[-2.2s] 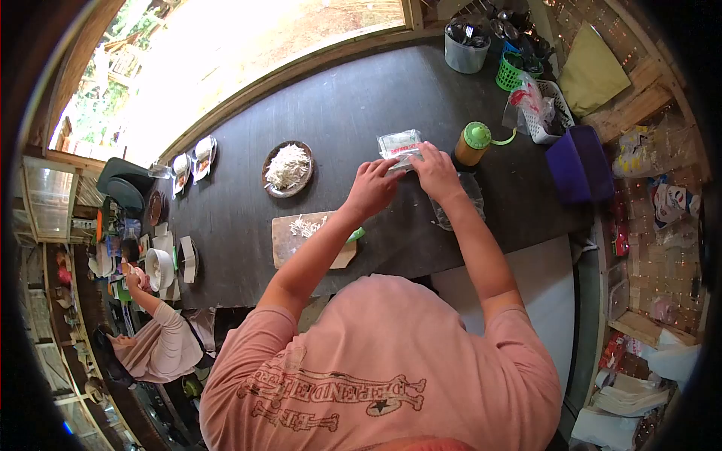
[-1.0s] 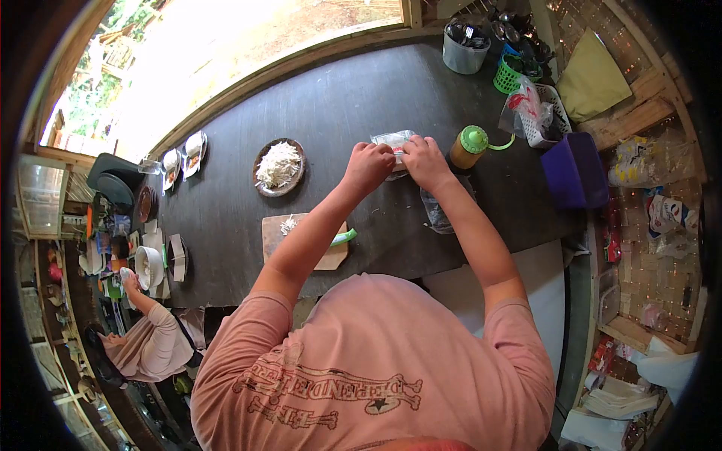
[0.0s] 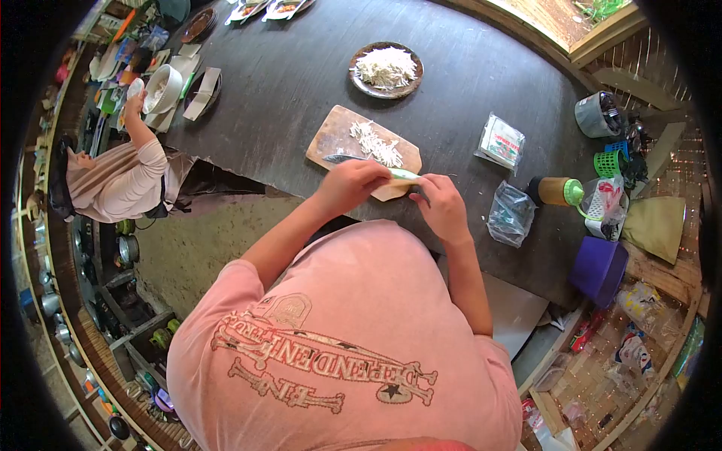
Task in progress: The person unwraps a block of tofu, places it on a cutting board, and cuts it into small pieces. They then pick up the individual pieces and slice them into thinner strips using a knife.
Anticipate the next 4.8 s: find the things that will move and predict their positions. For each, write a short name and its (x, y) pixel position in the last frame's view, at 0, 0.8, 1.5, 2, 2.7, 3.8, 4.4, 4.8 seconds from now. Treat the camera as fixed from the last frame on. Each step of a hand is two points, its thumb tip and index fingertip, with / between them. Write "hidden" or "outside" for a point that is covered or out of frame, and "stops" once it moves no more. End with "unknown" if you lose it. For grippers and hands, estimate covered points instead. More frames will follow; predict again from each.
green-handled knife: (389, 171) (383, 149) (408, 151) stops
thin white tofu sheet: (404, 182) (321, 154) (335, 154) stops
left hand: (385, 179)/(388, 174) (317, 146)/(321, 141) (328, 141)/(333, 135) (336, 136)/(339, 132) (330, 134)/(338, 132) (341, 135)/(341, 130) (335, 138)/(335, 135) (327, 141)/(331, 139)
right hand: (414, 194)/(417, 180) (404, 180)/(409, 172) (345, 149)/(351, 143) (350, 137)/(350, 132) (352, 143)/(350, 139) (353, 133)/(353, 135) (352, 142)/(353, 140) (354, 152)/(352, 148)

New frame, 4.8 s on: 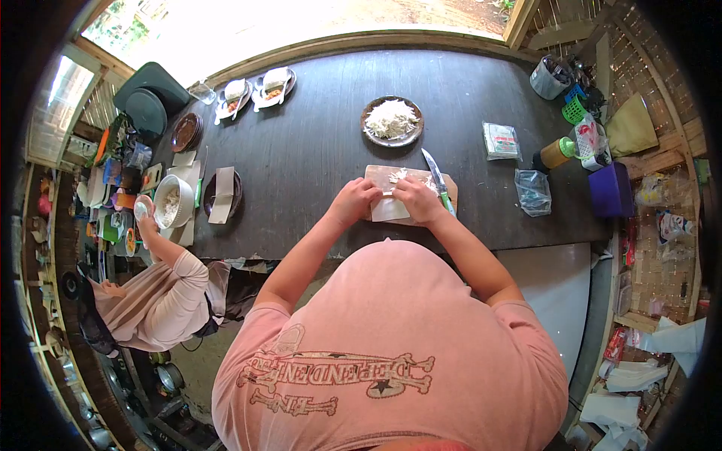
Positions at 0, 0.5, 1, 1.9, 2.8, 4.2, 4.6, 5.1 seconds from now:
left hand: (374, 198)/(377, 195) (377, 198)/(372, 195) (380, 197)/(378, 193) (381, 198)/(378, 195) (382, 203)/(378, 201) (382, 210)/(382, 205) (383, 214)/(383, 210) (385, 217)/(382, 213)
right hand: (401, 199)/(398, 196) (402, 198)/(400, 197) (394, 193)/(394, 192) (394, 197)/(394, 197) (396, 201)/(396, 201) (401, 206)/(398, 205) (403, 212)/(400, 209) (402, 210)/(401, 211)

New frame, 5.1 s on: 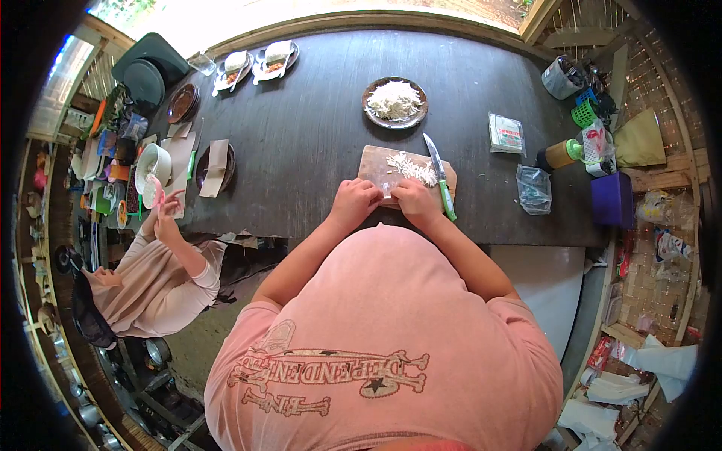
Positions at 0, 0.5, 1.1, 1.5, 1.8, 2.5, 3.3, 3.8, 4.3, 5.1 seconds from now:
green-handled knife: (440, 174) (440, 174) (440, 174) (440, 174) (440, 174) (440, 174) (438, 183) (419, 198) (414, 203) (401, 200)
thin white tofu sheet: (387, 197) (388, 200) (387, 193) (387, 190) (389, 192) (390, 190) (391, 183) (388, 185) (387, 186) (383, 192)
left hand: (380, 201)/(378, 196) (381, 204)/(378, 199) (377, 191)/(378, 186) (380, 184)/(383, 182) (380, 187)/(383, 184) (379, 195)/(383, 192) (383, 193)/(383, 186) (383, 194)/(382, 189) (382, 194)/(380, 190) (376, 198)/(374, 195)
right hand: (398, 195)/(397, 196) (395, 199)/(397, 199) (396, 195)/(395, 197) (395, 195)/(395, 196) (396, 200)/(395, 200) (401, 195)/(403, 195) (450, 211)/(451, 188) (440, 223)/(433, 203) (435, 227)/(429, 205) (422, 221)/(421, 200)

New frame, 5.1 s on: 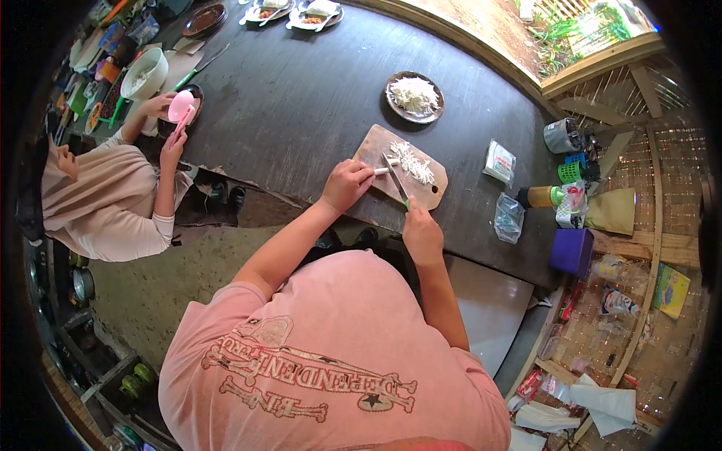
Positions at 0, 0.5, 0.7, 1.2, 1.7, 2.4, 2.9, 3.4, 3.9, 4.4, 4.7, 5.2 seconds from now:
green-handled knife: (398, 184) (398, 200) (396, 199) (396, 192) (395, 192) (388, 189) (395, 192) (425, 206) (438, 198) (444, 195) (451, 197) (440, 205)
thin white tofu sheet: (380, 171) (377, 171) (375, 171) (373, 172) (370, 167) (369, 168) (367, 166) (375, 164) (390, 180) (405, 196) (416, 181) (407, 184)
left hand: (372, 175)/(372, 171) (368, 177)/(369, 172) (367, 176)/(367, 172) (366, 175)/(365, 172) (364, 173)/(361, 170) (363, 172)/(362, 168) (362, 170)/(361, 168) (368, 154)/(367, 151) (400, 163)/(394, 159) (402, 191)/(401, 188) (414, 182)/(414, 177) (410, 191)/(407, 185)
right hand: (409, 211)/(414, 191) (410, 228)/(413, 208) (408, 228)/(411, 208) (410, 217)/(411, 199) (406, 220)/(409, 201) (407, 217)/(406, 198) (405, 222)/(409, 202) (432, 235)/(437, 221) (447, 225)/(450, 210) (453, 216)/(454, 202) (461, 216)/(462, 202) (457, 225)/(455, 209)

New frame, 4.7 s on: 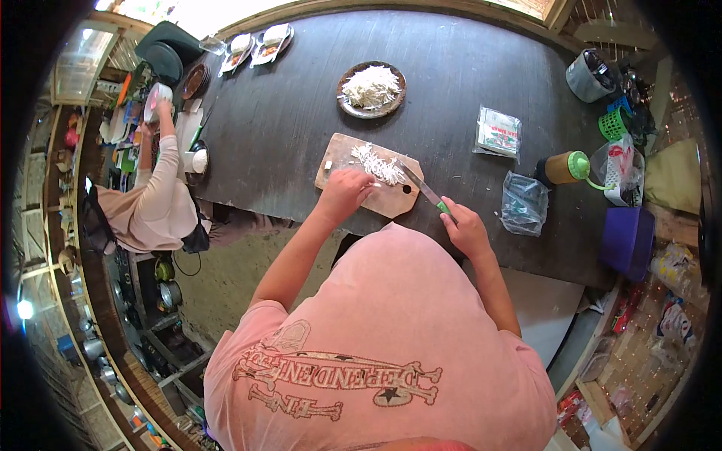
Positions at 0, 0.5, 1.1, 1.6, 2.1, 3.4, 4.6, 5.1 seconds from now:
green-handled knife: (426, 192) (411, 204) (395, 204) (391, 206) (389, 206) (389, 203) (403, 215) (400, 195)
thin white tofu sheet: (375, 184) (368, 189) (365, 188) (364, 185) (361, 193) (356, 191) (361, 191) (363, 189)
left hand: (372, 186)/(371, 181) (371, 196)/(368, 190) (368, 195)/(364, 192) (363, 193)/(360, 187) (359, 197)/(357, 190) (358, 208)/(359, 193) stops
right hand: (442, 213)/(443, 195) (436, 224)/(433, 206) (418, 227)/(412, 206) (411, 227)/(405, 206) (414, 225)/(405, 206) (418, 225)/(409, 205) (424, 232)/(410, 211) (418, 226)/(416, 205)

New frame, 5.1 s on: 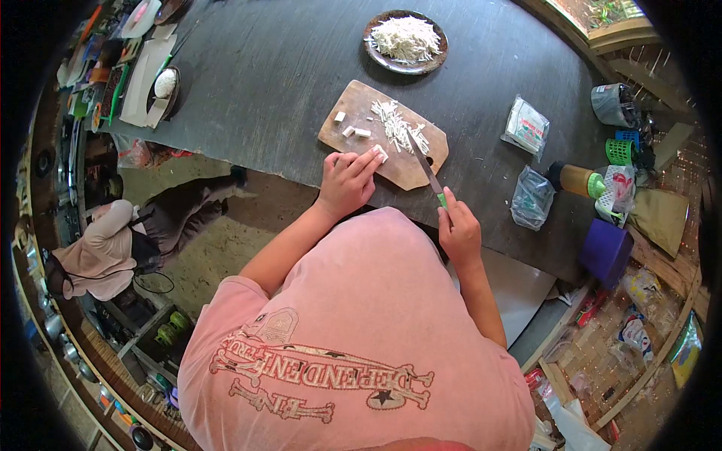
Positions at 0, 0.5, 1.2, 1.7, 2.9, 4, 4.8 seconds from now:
green-handled knife: (426, 169) (408, 182) (401, 184) (407, 180) (392, 180) (386, 181) (394, 184)
left hand: (369, 173)/(381, 155) (371, 170)/(379, 157) (366, 168)/(372, 159) (371, 165)/(375, 158) (369, 165)/(371, 160) stops
right hand: (440, 207)/(444, 184) (425, 214)/(427, 192) (422, 212)/(420, 191) (429, 210)/(430, 188) (410, 221)/(412, 197) (395, 218)/(400, 198) (396, 217)/(404, 199)

